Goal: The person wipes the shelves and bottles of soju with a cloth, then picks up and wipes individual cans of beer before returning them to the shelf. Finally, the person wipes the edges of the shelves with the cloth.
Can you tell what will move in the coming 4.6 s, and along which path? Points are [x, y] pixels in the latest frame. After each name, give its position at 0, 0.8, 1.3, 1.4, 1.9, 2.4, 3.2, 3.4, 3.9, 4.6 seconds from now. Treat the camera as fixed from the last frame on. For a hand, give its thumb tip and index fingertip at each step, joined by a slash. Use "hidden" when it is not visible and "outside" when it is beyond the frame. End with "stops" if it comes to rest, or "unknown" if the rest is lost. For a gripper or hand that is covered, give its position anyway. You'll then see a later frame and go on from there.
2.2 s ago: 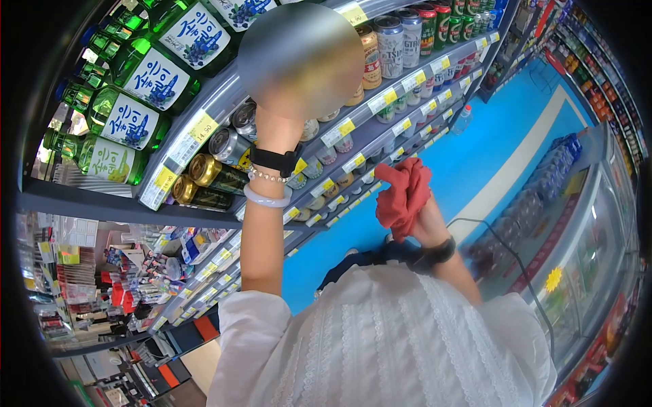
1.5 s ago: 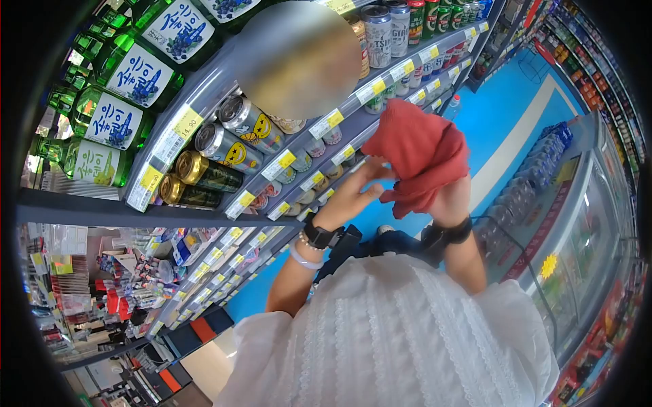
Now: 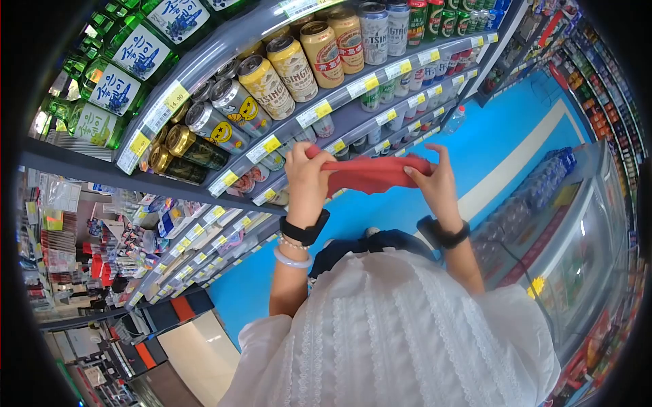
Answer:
red cloth: [371, 173] [362, 191] [384, 163] [397, 163] [387, 166] [402, 164] [387, 167] [422, 171] [403, 189] [417, 184]
yellow and white Tsingtao beer can: [292, 69] [292, 69] [292, 69] [292, 69] [299, 71] [299, 72] [347, 129] [379, 161] [372, 149] [337, 102]
left hand: [333, 171]/[332, 163] [431, 197]/[431, 197] [405, 194]/[419, 181] [376, 162]/[384, 142] [300, 55]/[275, 37] [307, 56]/[274, 36] [377, 135]/[340, 107] [402, 173]/[377, 134] [404, 157]/[367, 125] [366, 105]/[322, 79]
right hand: [409, 167]/[422, 156] [390, 202]/[380, 181] [375, 171]/[370, 146] [374, 161]/[368, 135] [362, 158]/[341, 126] [373, 154]/[353, 117] [372, 142]/[365, 120] [393, 157]/[390, 128] [369, 186]/[378, 156] [391, 174]/[399, 156]

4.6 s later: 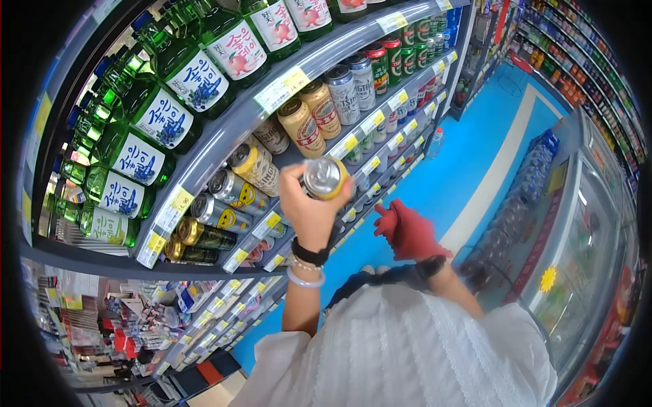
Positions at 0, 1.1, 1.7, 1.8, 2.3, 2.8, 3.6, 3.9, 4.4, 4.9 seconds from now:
red cloth: [410, 232] [415, 233] [424, 217] [434, 219] [501, 176] [514, 182] [500, 170] [522, 178] [522, 158] [496, 51]
yellow and white Tsingtao beer can: [325, 180] [281, 149] stops
left hand: [351, 182]/[308, 168] [281, 136]/[254, 124] [442, 197]/[444, 213] [486, 170]/[477, 205] [574, 110]/[568, 131] [609, 128]/[610, 126] [621, 135]/[620, 124] [559, 114]/[563, 105] [460, 184]/[458, 181] [451, 134]/[449, 131]
right hand: [385, 229]/[388, 211] [401, 236]/[396, 214] [404, 207]/[404, 210] [418, 197]/[412, 204] [488, 183]/[488, 164] [503, 174]/[496, 169] [491, 168]/[484, 158] [506, 177]/[498, 160] [511, 143]/[509, 140] [483, 49]/[482, 27]

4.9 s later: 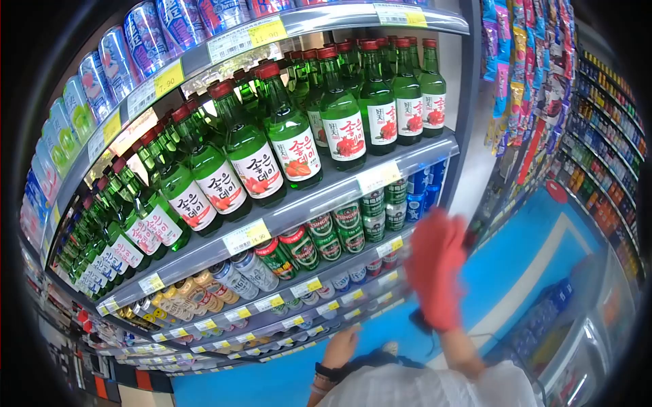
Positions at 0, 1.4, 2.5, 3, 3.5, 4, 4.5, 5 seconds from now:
red cloth: [438, 267] [369, 163] [324, 172] [342, 212] [281, 250] [281, 194] [300, 233] [238, 284]
left hand: [356, 337]/[360, 331] [309, 352]/[309, 341] [303, 339]/[298, 328] [302, 340]/[296, 329] [305, 351]/[298, 339] [305, 354]/[297, 344] [302, 355]/[294, 345] [183, 389]/[180, 389]
right hand: [421, 257]/[428, 222] [371, 159]/[362, 147] [303, 173]/[297, 152] [357, 191]/[327, 179] [289, 232]/[263, 221] [311, 180]/[282, 173] [325, 209]/[305, 204] [239, 251]/[242, 257]

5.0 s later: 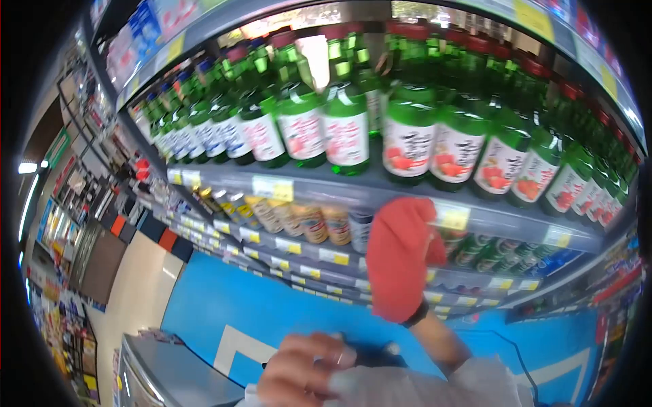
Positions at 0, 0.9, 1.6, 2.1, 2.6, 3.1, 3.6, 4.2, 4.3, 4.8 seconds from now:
red cloth: [401, 256] [168, 201] [141, 138] [167, 186] [179, 207] [225, 266] [251, 262] [300, 275] [312, 276] [327, 278]
left hand: [328, 403]/[319, 399] [115, 356]/[111, 352] [83, 290]/[80, 289] [70, 281]/[67, 281] [86, 277]/[83, 275] [170, 258]/[178, 256] [225, 274]/[236, 273] [215, 274]/[225, 275] [217, 273]/[227, 274] [233, 275]/[242, 276]
right hand: [428, 225]/[423, 232] [168, 179]/[166, 178] [141, 122]/[139, 119] [170, 174]/[167, 168] [187, 199]/[183, 194] [231, 258]/[228, 252] [253, 258]/[256, 249] [304, 262]/[317, 263] [317, 264]/[331, 264] [325, 273]/[330, 271]

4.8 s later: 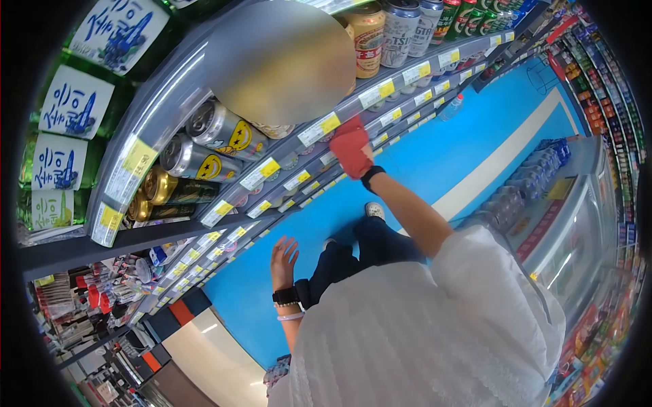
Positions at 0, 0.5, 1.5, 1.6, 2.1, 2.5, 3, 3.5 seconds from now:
red cloth: [350, 147] [359, 136] [377, 135] [394, 122] [370, 143] [383, 171] [499, 177] [514, 175]
left hand: [281, 245]/[285, 236] [294, 237]/[295, 228] [315, 223]/[314, 216] [319, 221]/[318, 214] [326, 210]/[328, 205] [332, 202]/[333, 200] [399, 146]/[393, 128] [403, 109]/[385, 115]
right hand: [345, 145]/[345, 138] [358, 122]/[360, 122] [386, 120]/[390, 115] [398, 106]/[403, 100] [358, 140]/[361, 128] [384, 168]/[378, 159] [489, 180]/[490, 161] [506, 172]/[505, 164]

